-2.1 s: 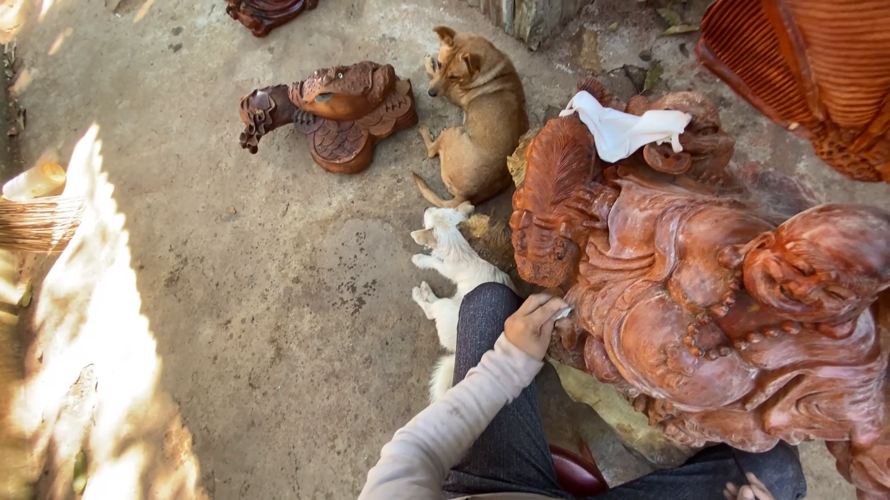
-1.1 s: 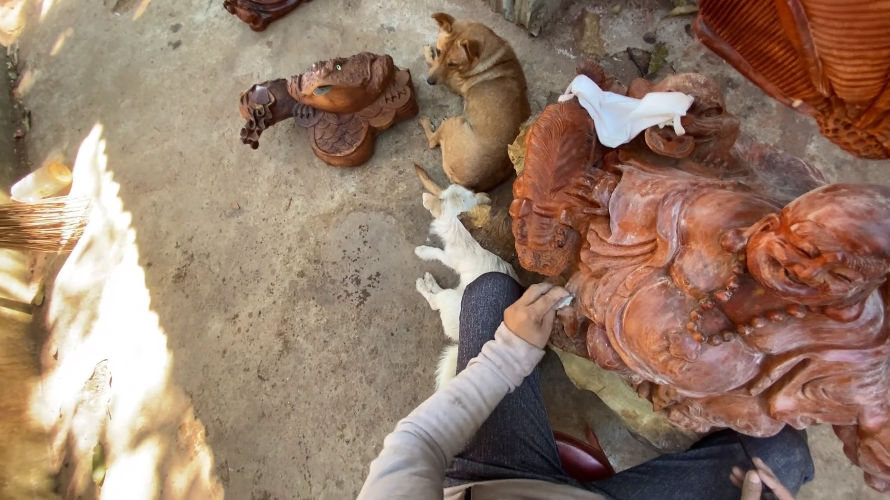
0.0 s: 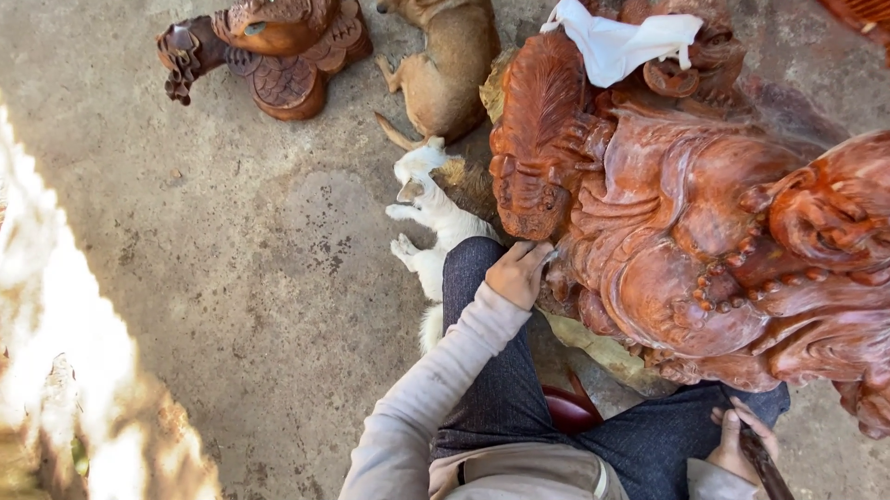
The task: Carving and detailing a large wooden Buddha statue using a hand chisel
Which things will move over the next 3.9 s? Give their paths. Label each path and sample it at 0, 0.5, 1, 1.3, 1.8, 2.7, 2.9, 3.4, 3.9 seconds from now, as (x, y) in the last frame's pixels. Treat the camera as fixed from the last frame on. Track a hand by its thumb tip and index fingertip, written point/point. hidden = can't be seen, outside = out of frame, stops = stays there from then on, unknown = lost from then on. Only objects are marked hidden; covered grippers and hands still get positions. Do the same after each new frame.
small gray sandpaper piece: (549, 257) (549, 256) (554, 255) (557, 254) (563, 278) (569, 272) (564, 251) (565, 247) (551, 260)
left hand: (542, 260)/(550, 244) (543, 259)/(551, 249) (550, 278)/(562, 281) (564, 251)/(556, 259) (569, 275)/(553, 290) (560, 279)/(571, 270) (558, 256)/(563, 244) (555, 250)/(565, 229) (548, 263)/(548, 254)

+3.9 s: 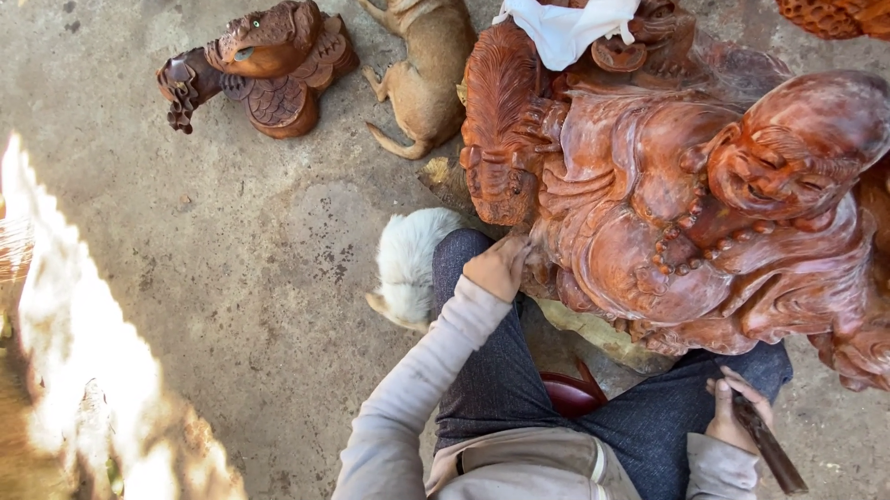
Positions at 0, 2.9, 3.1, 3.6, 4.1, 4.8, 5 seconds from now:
wooden-handled chisel: (756, 428) hidden hidden (560, 380) (550, 346) stops
left hand: (525, 250)/(526, 242) (481, 382)/(478, 391) (447, 354)/(443, 371) (528, 465)/(558, 448) (589, 433)/(583, 407) (593, 423)/(582, 408) (584, 429)/(568, 404)

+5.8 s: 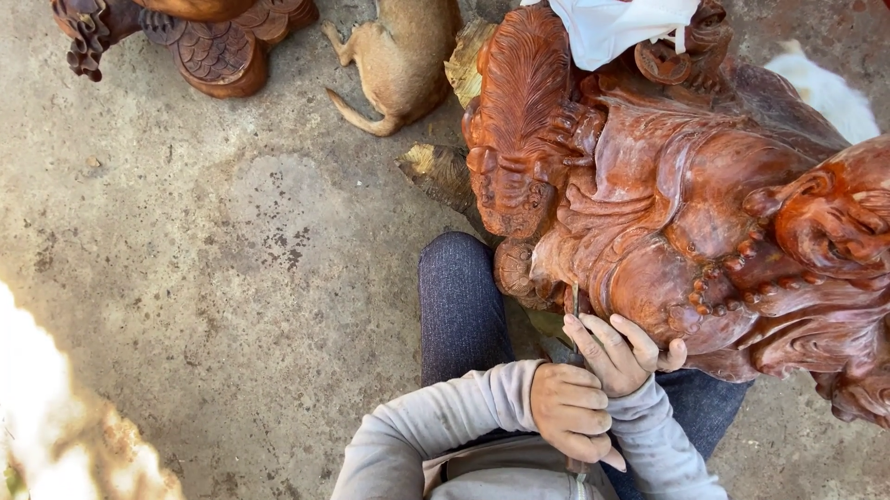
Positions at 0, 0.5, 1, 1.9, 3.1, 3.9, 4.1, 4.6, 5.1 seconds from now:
wooden-handled chisel: (578, 372) (575, 372) (577, 372) (578, 373) outside outside outside outside outside
left hand: (626, 471)/(599, 438) (621, 479)/(592, 440) (625, 474)/(600, 437) (624, 472)/(599, 436) (617, 381)/(636, 376) outside outside outside outside
right hand: (572, 334)/(567, 321) (570, 336)/(564, 323) (567, 334)/(565, 320) (571, 335)/(564, 318) (753, 448)/(766, 451) outside outside outside outside

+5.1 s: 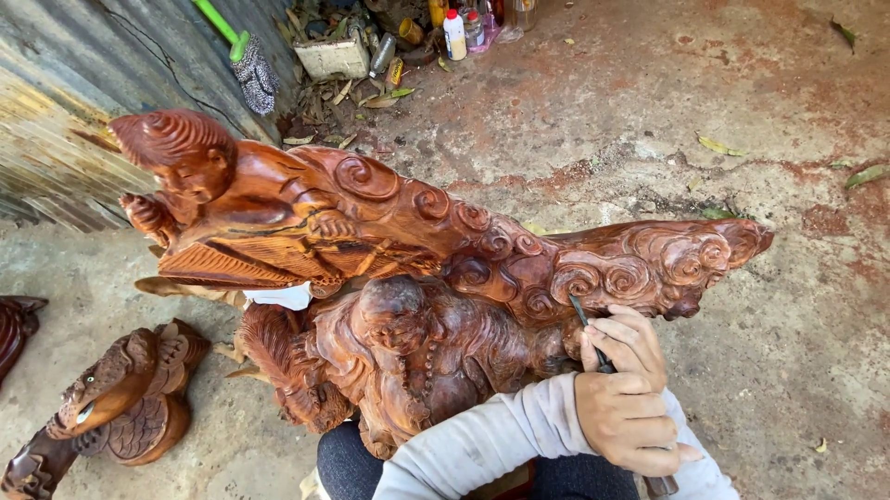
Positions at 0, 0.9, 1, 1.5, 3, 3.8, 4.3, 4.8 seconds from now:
wooden-handled chisel: (617, 389) (619, 392) (619, 391) (623, 392) (621, 388) (591, 384) (601, 389) (631, 397)
left hand: (701, 458)/(669, 449) (704, 454)/(661, 442) (702, 448)/(660, 447) (703, 455)/(665, 457) (698, 456)/(662, 450) (646, 451)/(628, 434) (667, 459)/(636, 436) (697, 475)/(665, 466)
right hand: (581, 338)/(586, 333) (573, 348)/(578, 337) (574, 355)/(579, 338) (588, 342)/(594, 335) (595, 336)/(600, 331) (568, 331)/(573, 328) (575, 331)/(581, 332) (592, 360)/(609, 344)

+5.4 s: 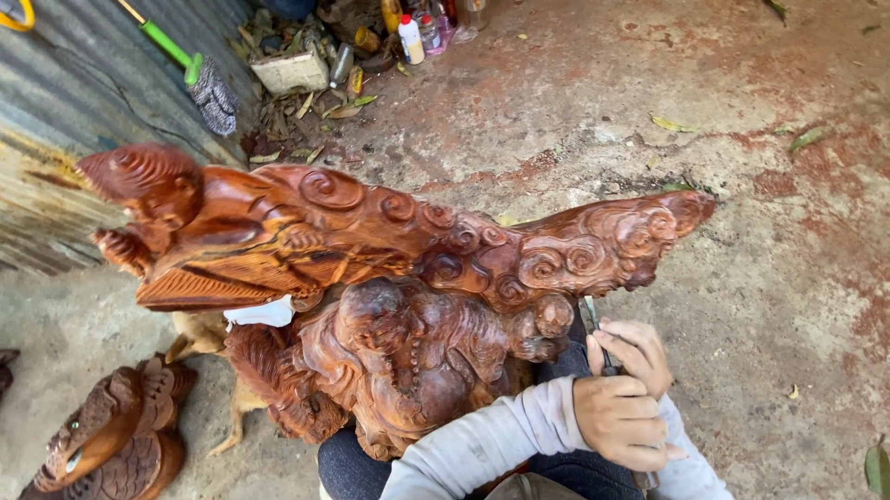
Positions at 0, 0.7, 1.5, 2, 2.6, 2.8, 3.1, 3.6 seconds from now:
wooden-handled chisel: (616, 387) (712, 370) (736, 295) (759, 298) (756, 302) (746, 300) (743, 302) (760, 304)
left hand: (678, 452)/(649, 431) (774, 401)/(760, 408) (811, 307)/(797, 313) (838, 293)/(835, 313) (836, 312)/(813, 324) (822, 305)/(802, 315) (810, 304)/(805, 315) (840, 306)/(832, 323)
right hand: (589, 345)/(596, 335) (661, 316)/(672, 308) (677, 273)/(680, 265) (666, 279)/(674, 268) (666, 274)/(674, 267) (651, 271)/(660, 265) (648, 271)/(656, 264) (665, 277)/(675, 268)

